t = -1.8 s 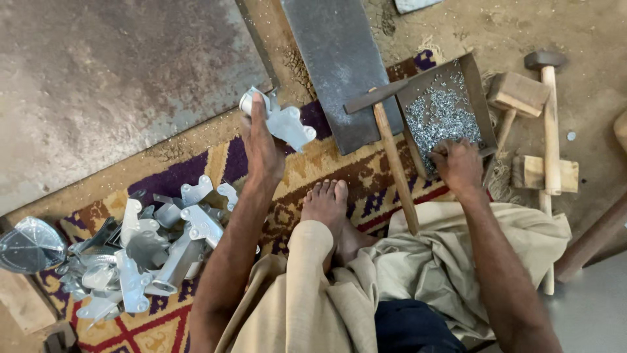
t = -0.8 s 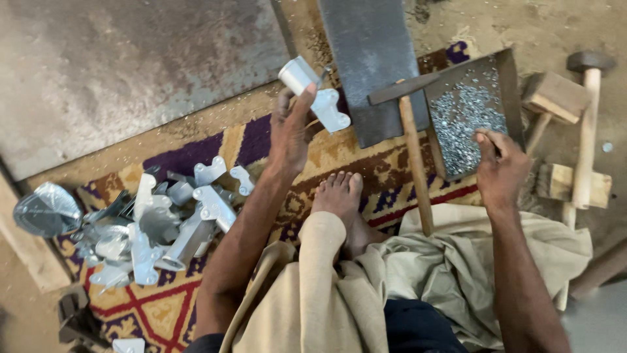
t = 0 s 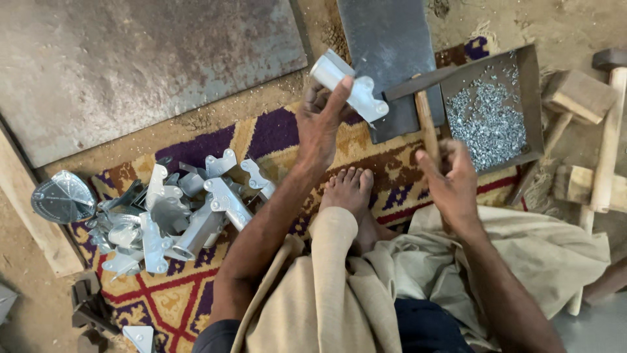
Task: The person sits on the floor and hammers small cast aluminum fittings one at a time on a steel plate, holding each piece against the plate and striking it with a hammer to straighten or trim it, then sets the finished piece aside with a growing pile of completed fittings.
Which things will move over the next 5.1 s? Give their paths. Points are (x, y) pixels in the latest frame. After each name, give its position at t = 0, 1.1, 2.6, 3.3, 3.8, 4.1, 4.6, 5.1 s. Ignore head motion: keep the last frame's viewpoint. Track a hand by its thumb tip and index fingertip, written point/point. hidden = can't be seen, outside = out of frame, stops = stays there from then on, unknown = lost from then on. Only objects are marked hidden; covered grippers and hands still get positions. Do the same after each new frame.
wooden-handled cross-peen hammer: (427, 127) (427, 122) (441, 141) (503, 139) (429, 129) (432, 115) (427, 128) (427, 128)
silver tubular metal fitting: (349, 87) (331, 89) (361, 83) (362, 81) (316, 78) (235, 56) (187, 8) (187, 8)
silver tubular metal fitting: (259, 180) (259, 180) (259, 180) (259, 180) (259, 180) (259, 180) (259, 180) (267, 194)
left hand: (344, 88)/(336, 78) (325, 87)/(320, 83) (362, 78)/(348, 77) (367, 76)/(352, 75) (309, 69)/(319, 68) (229, 33)/(246, 40) (172, 136)/(150, 130) (276, 195)/(287, 177)
right hand: (419, 156)/(432, 149) (391, 118)/(399, 112) (444, 168)/(439, 179) (467, 176)/(454, 187) (433, 150)/(424, 173) (446, 129)/(429, 150) (375, 166)/(358, 153) (474, 159)/(483, 156)

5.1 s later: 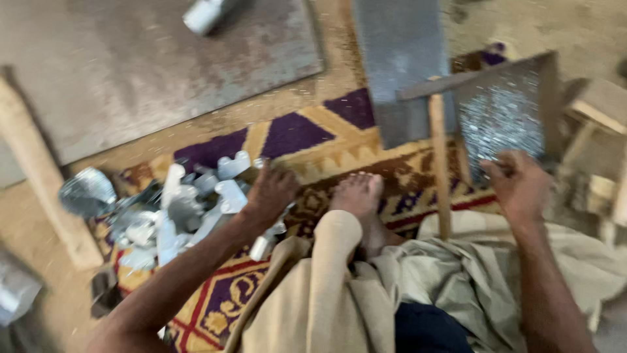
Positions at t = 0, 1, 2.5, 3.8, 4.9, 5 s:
wooden-handled cross-peen hammer: (439, 139) (439, 139) (457, 148) (452, 152) (442, 129) (442, 129)
silver tubular metal fitting: (277, 196) (329, 129) (368, 112) (370, 110) (339, 103) (338, 101)
left hand: (287, 197)/(298, 180) (318, 132)/(322, 129) (360, 113)/(362, 112) (364, 107)/(358, 100) (328, 104)/(334, 101) (327, 106)/(330, 101)
right hand: (489, 167)/(499, 164) (500, 158)/(520, 148) (464, 170)/(455, 191) (453, 172)/(454, 190) (501, 154)/(511, 152) (505, 149)/(517, 146)

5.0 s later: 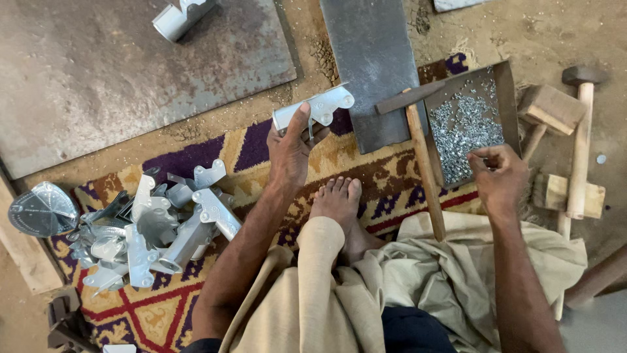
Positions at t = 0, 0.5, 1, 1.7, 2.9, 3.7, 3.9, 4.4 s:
wooden-handled cross-peen hammer: (417, 140) (417, 140) (441, 153) (401, 158) (428, 143) (422, 136) stops
silver tubular metal fitting: (315, 108) (324, 105) (364, 105) (368, 108) (313, 105) (317, 126) (320, 124) (326, 117)
left hand: (304, 113)/(307, 108) (301, 112)/(310, 108) (338, 112)/(340, 114) (354, 110)/(341, 109) (278, 94)/(294, 101) (306, 109)/(308, 106) (315, 109)/(313, 106) (319, 103)/(314, 102)
right hand: (471, 151)/(482, 148) (373, 142)/(420, 100) (444, 178)/(437, 191) (417, 183)/(423, 194) (425, 157)/(409, 178) (474, 161)/(485, 160) (474, 153)/(481, 153) (372, 129)/(391, 92)

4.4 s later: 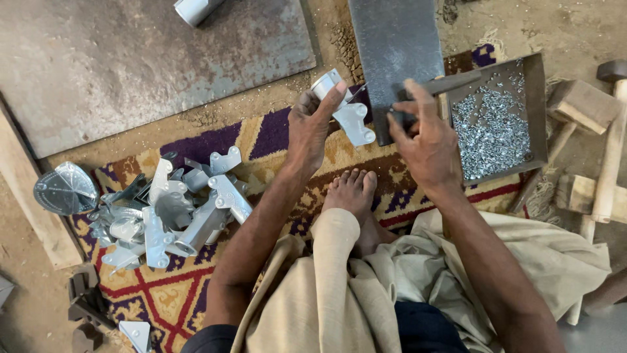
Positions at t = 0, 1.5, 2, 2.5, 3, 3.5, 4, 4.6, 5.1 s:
wooden-handled cross-peen hammer: (444, 110) (430, 137) (430, 143) (448, 138) (433, 140) stops
silver tubular metal fitting: (344, 107) (377, 104) (377, 103) (375, 104) (371, 103) (316, 103) (331, 102) (334, 93) (341, 90)
left hand: (338, 93)/(333, 92) (383, 85)/(365, 93) (382, 87)/(361, 98) (382, 88)/(362, 97) (372, 87)/(359, 92) (298, 83)/(303, 79) (323, 93)/(330, 88) (329, 90)/(335, 81) (338, 90)/(336, 83)
right hand: (391, 121)/(413, 83) (443, 175)/(442, 166) (444, 173)/(441, 166) (449, 179)/(442, 189) (427, 168)/(420, 189) (468, 151)/(471, 150) (475, 158)/(481, 156) (468, 133)/(475, 129) (423, 143)/(455, 130)

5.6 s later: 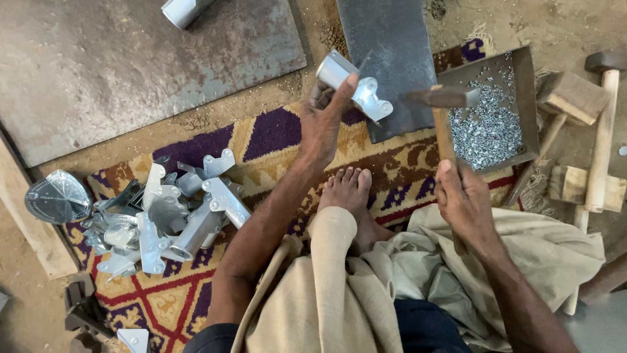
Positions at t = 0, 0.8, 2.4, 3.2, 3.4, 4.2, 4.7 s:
wooden-handled cross-peen hammer: (444, 135) (419, 141) (423, 128) stops
silver tubular metal fitting: (355, 86) (356, 85) (204, 32) hidden hidden outside outside
silver tubular metal fitting: (213, 168) (213, 168) (213, 168) (213, 168) (214, 164) (206, 169) (282, 161)
left hand: (349, 87)/(342, 78) (364, 78)/(351, 79) (210, 18)/(215, 20) (206, 153)/(183, 148) (208, 157)/(204, 157) (226, 154)/(206, 158) (292, 171)/(281, 136)
right hand: (445, 167)/(439, 185) (429, 173)/(444, 150) (424, 148)/(421, 164) (361, 165)/(349, 157) (432, 152)/(431, 153) (485, 155)/(485, 149) (386, 120)/(421, 74)

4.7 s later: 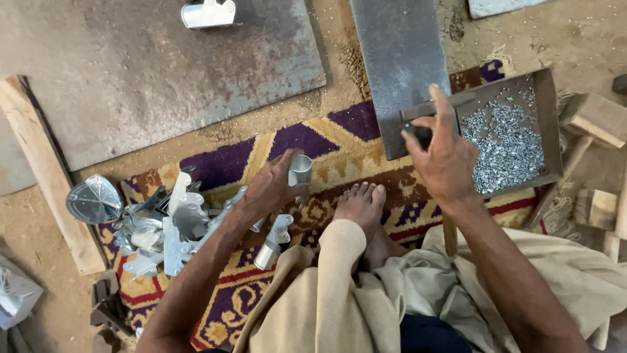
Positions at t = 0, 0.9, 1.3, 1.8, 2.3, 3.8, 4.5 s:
wooden-handled cross-peen hammer: (441, 123) (462, 153) (456, 162) (450, 161) (470, 154) (446, 149) (446, 143)
silver tubular metal fitting: (299, 175) (366, 126) (371, 121) (375, 123) (375, 116) (342, 109) (358, 107)
left hand: (309, 184)/(299, 149) (356, 125)/(356, 123) (361, 118)/(361, 121) (368, 117)/(360, 120) (369, 108)/(360, 108) (331, 109)/(333, 107) (334, 115)/(337, 115)
right hand: (402, 137)/(438, 94) (454, 179)/(452, 194) (459, 191)/(451, 210) (455, 194)/(452, 206) (469, 194)/(463, 203) (505, 159)/(508, 157) (432, 164)/(462, 153)

